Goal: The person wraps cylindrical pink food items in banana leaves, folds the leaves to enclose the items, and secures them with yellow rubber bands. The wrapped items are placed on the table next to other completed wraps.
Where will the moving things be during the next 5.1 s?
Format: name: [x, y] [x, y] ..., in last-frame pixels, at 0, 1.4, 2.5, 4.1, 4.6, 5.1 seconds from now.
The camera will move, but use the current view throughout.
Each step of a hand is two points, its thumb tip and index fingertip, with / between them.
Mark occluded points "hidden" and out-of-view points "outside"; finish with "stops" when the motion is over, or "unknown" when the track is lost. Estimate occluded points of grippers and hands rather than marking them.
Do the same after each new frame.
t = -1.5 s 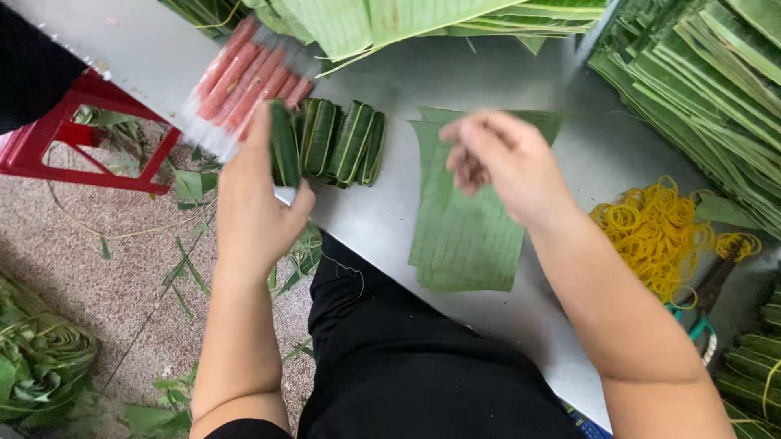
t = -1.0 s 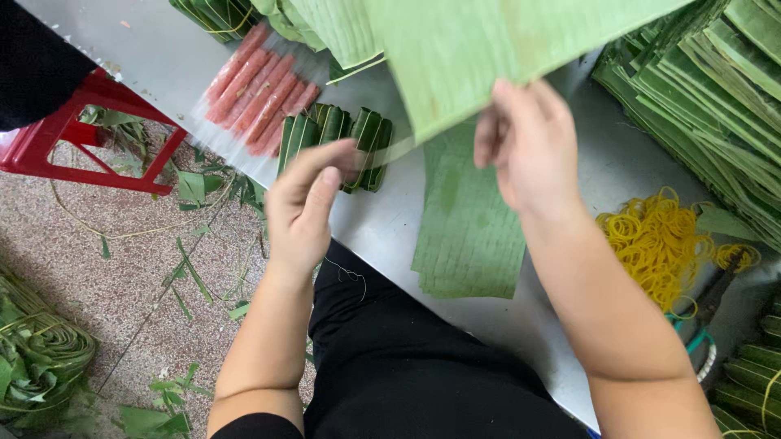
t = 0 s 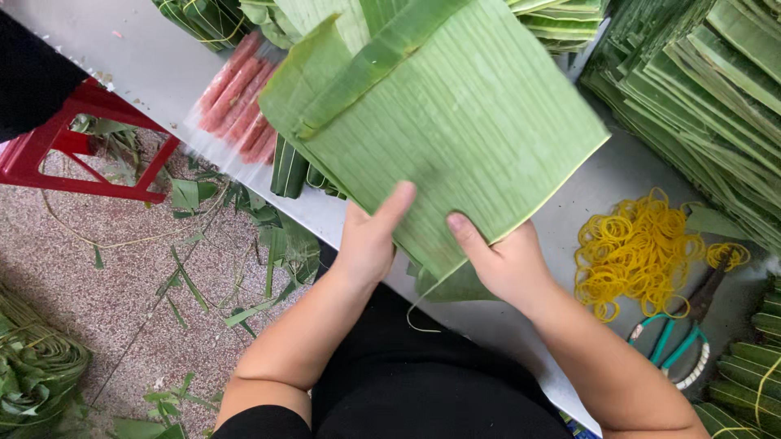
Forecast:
light green banana leaf piece: [451, 134] [430, 156] [334, 186] [98, 246] [229, 168] [452, 220]
narrow banana leaf strip: hidden hidden hidden hidden [345, 162] [523, 41]
left hand: [380, 182]/[397, 161] [396, 201]/[406, 176] [277, 166]/[286, 152] [1, 272]/[30, 232] [295, 211]/[298, 176] [442, 267]/[464, 250]
right hand: [459, 220]/[456, 199] [449, 266]/[444, 234] [602, 260]/[569, 233] [477, 174]/[473, 171] [393, 196]/[386, 183] [487, 192]/[469, 160]

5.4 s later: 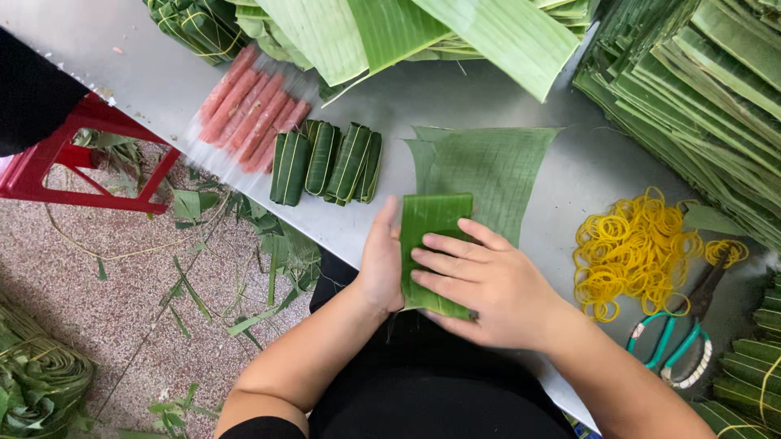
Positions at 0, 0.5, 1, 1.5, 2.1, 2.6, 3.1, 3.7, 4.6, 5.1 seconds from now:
banana leaf sheet (outer wrapper): [486, 183] [486, 183] [486, 183] [486, 183] [486, 183] [486, 183] [486, 183] [486, 183] [488, 219] [485, 216]
light green banana leaf piece: [437, 244] [453, 313] [501, 186] [472, 203] [475, 210] [475, 210] [475, 197] [471, 210] [460, 224] [469, 213]
pink meat stick in plastic: [226, 85] [226, 85] [226, 85] [229, 70] [444, 237] [467, 239] [472, 228] [458, 229] [437, 231] hidden
left hand: [398, 210]/[449, 217] [466, 306]/[463, 306] [272, 133]/[265, 115] [240, 106]/[221, 93] [424, 232]/[429, 220] [443, 233]/[431, 235] [468, 240]/[460, 217] [460, 233]/[456, 215] [430, 289]/[444, 274] [457, 239]/[461, 226]
right hand: [441, 318]/[425, 277] [461, 261]/[490, 272] [481, 242]/[469, 220] [447, 261]/[437, 232] [484, 260]/[472, 251] [493, 246]/[507, 250] [484, 245]/[484, 220] [479, 237]/[487, 217] [476, 261]/[467, 234] [481, 248]/[479, 225]

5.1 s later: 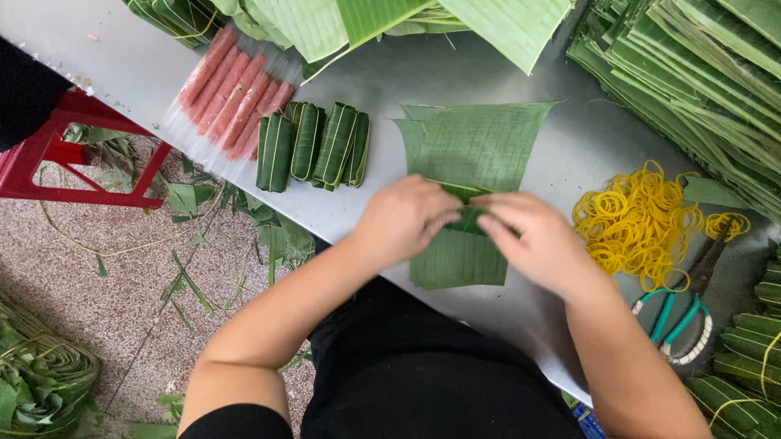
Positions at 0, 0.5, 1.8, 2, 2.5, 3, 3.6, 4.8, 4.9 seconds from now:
banana leaf sheet (outer wrapper): [466, 189] [467, 168] [462, 150] [449, 194] [443, 223] [430, 233] [439, 218] [464, 269] [464, 272]
left hand: [450, 222]/[454, 208] [452, 223]/[453, 207] [445, 172]/[450, 137] [461, 218]/[459, 174] [449, 254]/[451, 199] [444, 256]/[444, 195] [453, 235]/[449, 173] [455, 281]/[478, 224] [450, 282]/[486, 226]
right hand: [475, 231]/[473, 207] [465, 230]/[468, 202] [471, 174]/[474, 141] [483, 205]/[481, 150] [486, 218]/[485, 199] [711, 156]/[709, 158] [438, 291]/[431, 222] [459, 283]/[454, 244] [459, 277]/[453, 254]

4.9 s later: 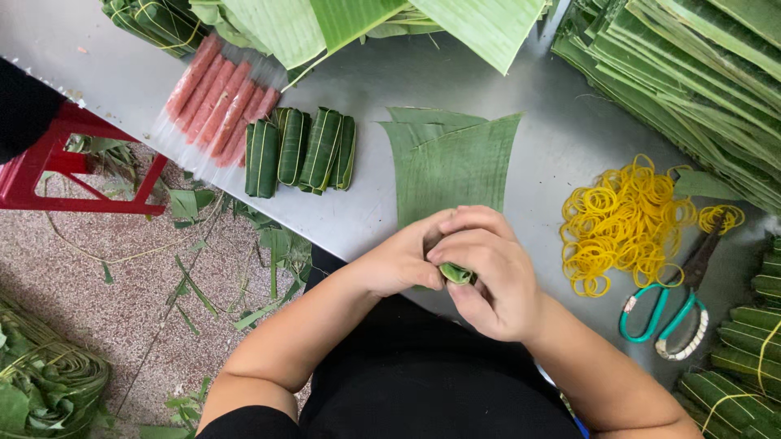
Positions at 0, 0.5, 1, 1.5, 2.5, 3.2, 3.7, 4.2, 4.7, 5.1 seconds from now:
banana leaf sheet (outer wrapper): [456, 272] [469, 266] [483, 267] [507, 273] [487, 262] [467, 268] [423, 256] [423, 225] [406, 218] [440, 243]
yellow rubber band: hidden hidden hidden hidden hidden [671, 215] [478, 249] [429, 230] [426, 224] [451, 250]
left hand: [442, 283]/[480, 225] [451, 256]/[479, 280] [458, 309]/[486, 225] [479, 324]/[492, 221] [470, 331]/[470, 210] [459, 329]/[467, 214] [416, 317]/[461, 211] [425, 280]/[427, 173] [446, 254]/[393, 172] [464, 302]/[426, 197]
right hand: [451, 278]/[444, 255] [441, 276]/[449, 243] [493, 232]/[476, 235] [509, 221]/[482, 229] [623, 191]/[636, 186] [641, 196]/[639, 196] [505, 229]/[497, 236] [451, 289]/[468, 290] [534, 273]/[466, 228] [469, 277]/[443, 248]

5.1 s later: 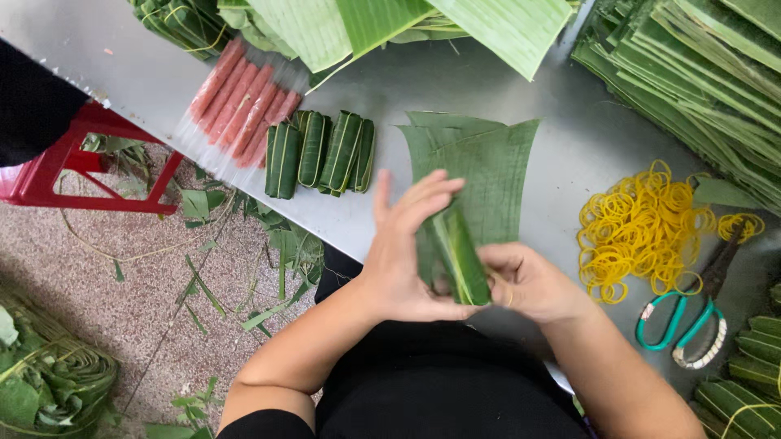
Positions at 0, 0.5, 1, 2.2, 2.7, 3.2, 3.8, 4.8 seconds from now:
banana leaf sheet (outer wrapper): [459, 254] [468, 276] [402, 268] [293, 145] stops
narrow banana leaf strip: [508, 24] [508, 24] [508, 24] [343, 175] [358, 181] [384, 180] hidden [380, 184]
yellow rubber band: [464, 259] [472, 279] [400, 268] hidden [288, 147] stops
large banana leaf with pale rib: [378, 18] [378, 18] [378, 18] [378, 18] outside outside [482, 23] [546, 17]
wide pale banana leaf piece: hidden hidden hidden hidden hidden hidden [324, 112] [476, 149]
left hand: [477, 311]/[442, 206] [458, 331]/[479, 226] [398, 321]/[407, 206] [374, 206]/[395, 157] [383, 207]/[402, 157] [396, 196]/[400, 151] [294, 187]/[332, 132] [419, 243]/[430, 221]
right hand: [481, 286]/[454, 256] [493, 259]/[469, 243] [473, 214]/[455, 212] unknown

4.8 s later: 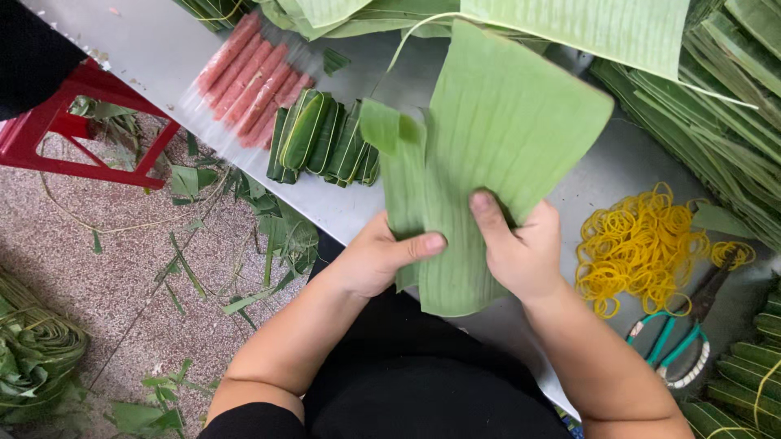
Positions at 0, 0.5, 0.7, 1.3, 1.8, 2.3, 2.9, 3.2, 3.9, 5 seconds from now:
narrow banana leaf strip: [403, 183] [441, 182] [443, 193] [452, 229] [478, 277] [485, 223] [486, 235] [486, 235] [486, 235] [491, 228]
pink meat stick in plastic: [228, 54] [228, 54] [228, 54] [228, 54] [228, 54] [261, 40] [457, 239] [478, 262] [490, 253] hidden
wide pale banana leaf piece: [500, 159] [509, 184] [509, 236] [452, 256] [483, 271] [484, 196] stops
left hand: [435, 247]/[447, 226] [449, 233]/[478, 224] [480, 286]/[500, 276] [460, 240]/[487, 230] [469, 290]/[465, 280] [252, 59]/[237, 30] [439, 236]/[447, 220] [442, 251]/[441, 252] [466, 271]/[475, 249] [471, 264]/[478, 239]
right hand: [480, 197]/[472, 179] [502, 221]/[502, 197] [521, 212]/[519, 180] [444, 366]/[425, 309] [484, 272]/[488, 259] [474, 273]/[452, 247] [490, 270]/[479, 250] [510, 268]/[505, 283] [500, 284]/[496, 254] [494, 264]/[497, 241]

